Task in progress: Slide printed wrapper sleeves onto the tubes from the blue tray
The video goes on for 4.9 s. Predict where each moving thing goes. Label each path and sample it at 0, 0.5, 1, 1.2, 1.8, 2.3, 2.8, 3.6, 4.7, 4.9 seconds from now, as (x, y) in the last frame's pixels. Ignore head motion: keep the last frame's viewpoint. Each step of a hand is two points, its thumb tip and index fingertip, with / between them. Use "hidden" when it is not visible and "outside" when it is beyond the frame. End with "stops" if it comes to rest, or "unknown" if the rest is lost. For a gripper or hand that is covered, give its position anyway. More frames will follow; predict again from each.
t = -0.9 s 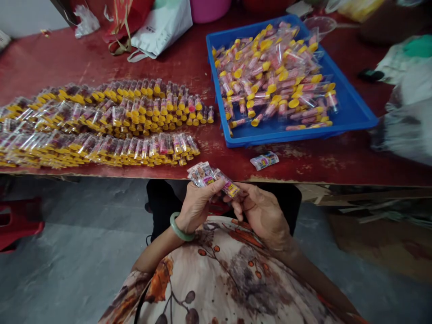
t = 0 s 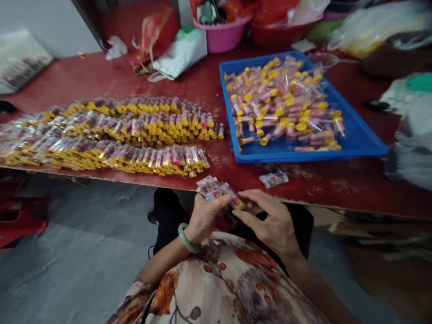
bunch of printed wrapper sleeves: (209, 188) (179, 186) (179, 187) (193, 188) (210, 193) (217, 190) (221, 193) (217, 178) (209, 171) (209, 175)
pink tube with yellow cap: (232, 196) (216, 124) (210, 119) (210, 119) (210, 119) (210, 119) (210, 119) hidden hidden hidden
left hand: (232, 193)/(226, 195) (195, 185)/(196, 187) (193, 188)/(196, 192) (209, 194)/(209, 198) (219, 190)/(223, 195) (231, 192)/(229, 193) (229, 186)/(232, 190) (234, 178)/(225, 185) (222, 167)/(216, 174) (225, 169)/(218, 177)
right hand: (236, 208)/(239, 197) (212, 126)/(214, 128) (190, 142)/(194, 140) (192, 185)/(190, 179) (215, 181)/(215, 179) (230, 192)/(230, 196) (234, 191)/(232, 196) (243, 186)/(243, 190) (251, 188)/(254, 181) (247, 189)/(254, 182)

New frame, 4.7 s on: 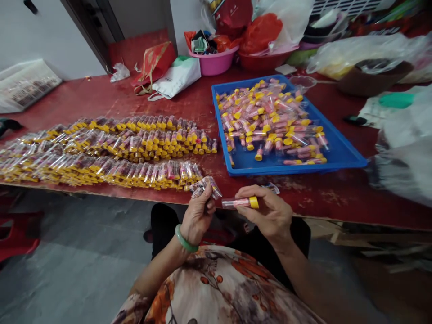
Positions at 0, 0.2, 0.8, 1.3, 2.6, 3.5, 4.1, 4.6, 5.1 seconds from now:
bunch of printed wrapper sleeves: (202, 187) (201, 191) (202, 193) (201, 195) (217, 210) (207, 207) (200, 209) (200, 207) (200, 206)
pink tube with yellow cap: (241, 203) (241, 202) (237, 210) (227, 210) (235, 207) (242, 217) (226, 217) stops
left hand: (213, 184)/(209, 190) (216, 186)/(211, 193) (217, 189)/(212, 196) (217, 194)/(210, 207) (239, 219)/(232, 224) (216, 214)/(228, 219) (223, 219)/(215, 215) (223, 216)/(218, 215) (221, 215)/(221, 206)
right hand: (240, 205)/(243, 197) (238, 205)/(243, 199) (234, 214)/(242, 208) (228, 227)/(230, 209) (246, 224)/(244, 225) (254, 216)/(245, 210) (233, 227)/(230, 218) stops

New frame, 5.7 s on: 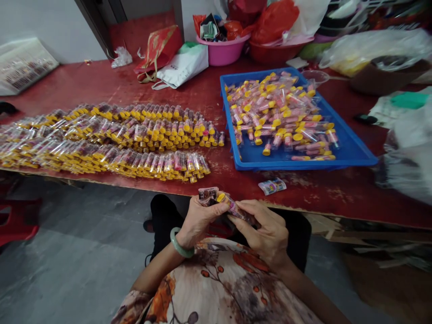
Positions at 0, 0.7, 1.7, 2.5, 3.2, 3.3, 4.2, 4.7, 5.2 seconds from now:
bunch of printed wrapper sleeves: (208, 194) (208, 198) (181, 195) (200, 193) (206, 197) (206, 196) (209, 195) (207, 192) (213, 199)
pink tube with yellow cap: (233, 206) (226, 211) (212, 139) hidden hidden hidden hidden hidden hidden
pink tube with yellow cap: hidden hidden hidden hidden (259, 143) (268, 141) (232, 188) (251, 216) (255, 217)
left hand: (229, 206)/(225, 198) (223, 208)/(217, 210) (190, 198)/(192, 191) (215, 197)/(209, 199) (219, 194)/(214, 195) (220, 194)/(214, 195) (223, 196)/(220, 200) (223, 192)/(212, 199) (232, 198)/(221, 203)
right hand: (234, 214)/(236, 207) (231, 210)/(223, 199) (213, 141)/(214, 141) (255, 140)/(251, 136) (258, 146)/(253, 142) (260, 148)/(255, 140) (225, 194)/(227, 186) (255, 217)/(254, 208) (253, 226)/(264, 216)

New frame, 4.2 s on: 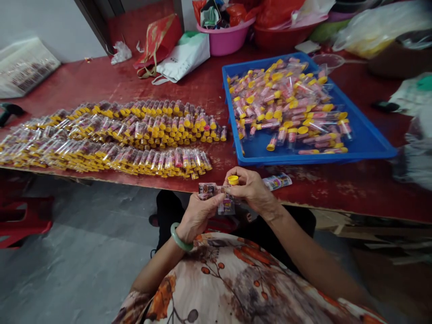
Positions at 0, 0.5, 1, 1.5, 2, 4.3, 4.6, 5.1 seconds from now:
bunch of printed wrapper sleeves: (209, 192) (207, 189) (213, 196) (214, 200) (223, 204) (209, 186) (220, 182) (234, 179)
pink tube with yellow cap: (233, 184) (252, 213) (256, 214) (246, 212) (244, 209) hidden hidden hidden
pink tube with yellow cap: hidden hidden hidden hidden hidden (276, 129) (290, 184) (301, 208)
left hand: (222, 193)/(220, 196) (223, 189)/(213, 196) (232, 194)/(221, 200) (234, 200)/(226, 207) (247, 213)/(237, 216) (217, 192)/(219, 184) (233, 186)/(232, 182) unknown
right hand: (225, 190)/(228, 182) (256, 214)/(255, 204) (254, 222)/(266, 213) (240, 220)/(257, 215) (256, 222)/(255, 216) (270, 133)/(265, 130) (294, 164)/(285, 171) (263, 222)/(263, 221)

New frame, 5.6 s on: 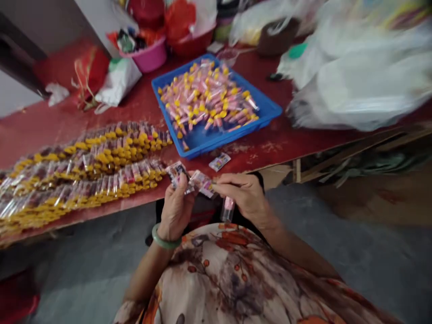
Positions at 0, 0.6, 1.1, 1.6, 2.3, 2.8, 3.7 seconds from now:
bunch of printed wrapper sleeves: (178, 173) (167, 175) (173, 174) (179, 173) (166, 177) (163, 181) (176, 182)
pink tube with yellow cap: (228, 206) (207, 192) (210, 190) (214, 187) (209, 186) (207, 186) (193, 183)
left hand: (185, 178)/(190, 178) (173, 169)/(185, 174) unknown
right hand: (212, 188)/(215, 196) (195, 180)/(196, 183) unknown

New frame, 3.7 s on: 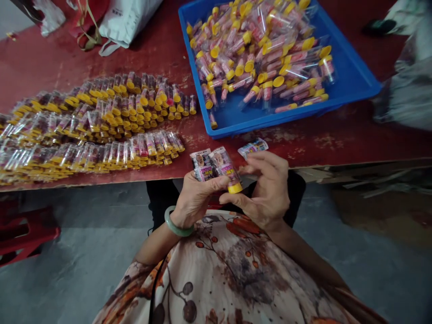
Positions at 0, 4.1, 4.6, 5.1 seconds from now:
bunch of printed wrapper sleeves: (203, 165) (83, 181) (118, 190) (139, 186)
left hand: (230, 177)/(225, 170) (95, 175)/(108, 180) (110, 190)/(139, 181) (145, 186)/(151, 177)

